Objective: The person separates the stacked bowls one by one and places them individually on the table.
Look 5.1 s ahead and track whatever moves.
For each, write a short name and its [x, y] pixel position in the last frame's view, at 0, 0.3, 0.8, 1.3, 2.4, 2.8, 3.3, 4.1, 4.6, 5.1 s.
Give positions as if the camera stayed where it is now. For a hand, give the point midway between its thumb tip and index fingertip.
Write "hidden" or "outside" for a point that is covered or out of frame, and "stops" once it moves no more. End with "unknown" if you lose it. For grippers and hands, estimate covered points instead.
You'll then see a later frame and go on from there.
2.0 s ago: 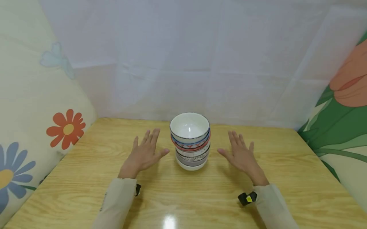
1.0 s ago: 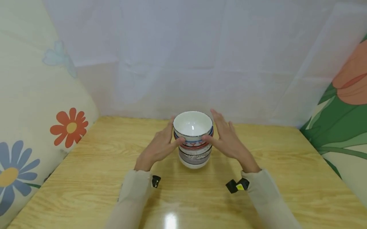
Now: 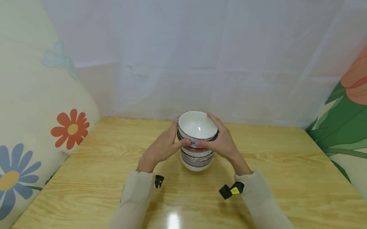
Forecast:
white bowl with dark rim: [197, 127] [198, 127] [198, 126] [205, 121] [226, 118] [235, 122] [240, 127] [241, 139] [239, 145] [237, 150]
right hand: [195, 128] [196, 128] [197, 126] [204, 122] [225, 120] [234, 122] [239, 127] [239, 140] [238, 146] [235, 150]

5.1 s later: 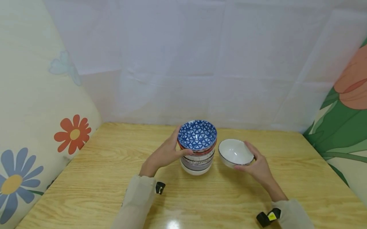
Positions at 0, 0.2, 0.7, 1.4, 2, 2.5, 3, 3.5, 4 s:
white bowl with dark rim: [236, 153] [234, 156] [233, 158] [232, 161] stops
right hand: [234, 153] [233, 155] [231, 158] [230, 160] [231, 162] [230, 163] [232, 163] [232, 155] [225, 147]

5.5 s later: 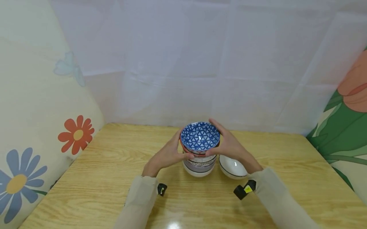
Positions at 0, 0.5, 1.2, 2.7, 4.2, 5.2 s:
blue triangle-patterned bowl: [200, 137] [200, 137] [200, 137] [201, 132] [220, 127] [238, 130]
right hand: [200, 135] [198, 136] [197, 137] [198, 132] [218, 127] [237, 130]

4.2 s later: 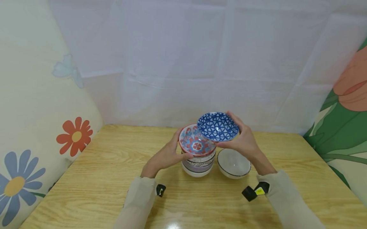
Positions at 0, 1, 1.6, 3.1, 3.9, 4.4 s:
blue triangle-patterned bowl: [218, 127] [236, 129] [243, 136] [265, 152] [272, 158] [272, 162]
right hand: [216, 127] [235, 130] [242, 136] [264, 152] [271, 157] [272, 161]

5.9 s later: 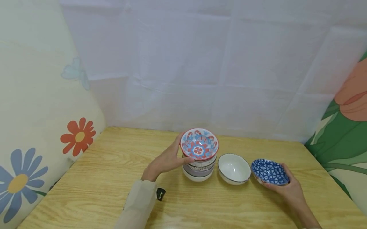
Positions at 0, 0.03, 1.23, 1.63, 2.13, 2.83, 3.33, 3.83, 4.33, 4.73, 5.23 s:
right hand: [269, 173] [270, 173] [272, 176] [274, 172] [271, 166] [259, 156] [244, 152] [230, 149] [214, 145] unknown

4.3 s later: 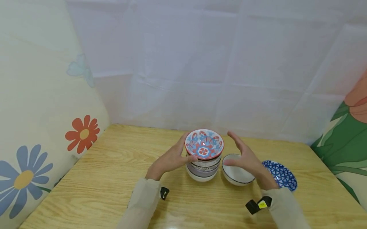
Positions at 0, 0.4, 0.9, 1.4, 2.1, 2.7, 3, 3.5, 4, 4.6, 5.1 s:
red and light blue floral bowl: [204, 145] [204, 145] [204, 145] [204, 144] [204, 143] [211, 137] [217, 135] [232, 134] [245, 138] [256, 145] [267, 149]

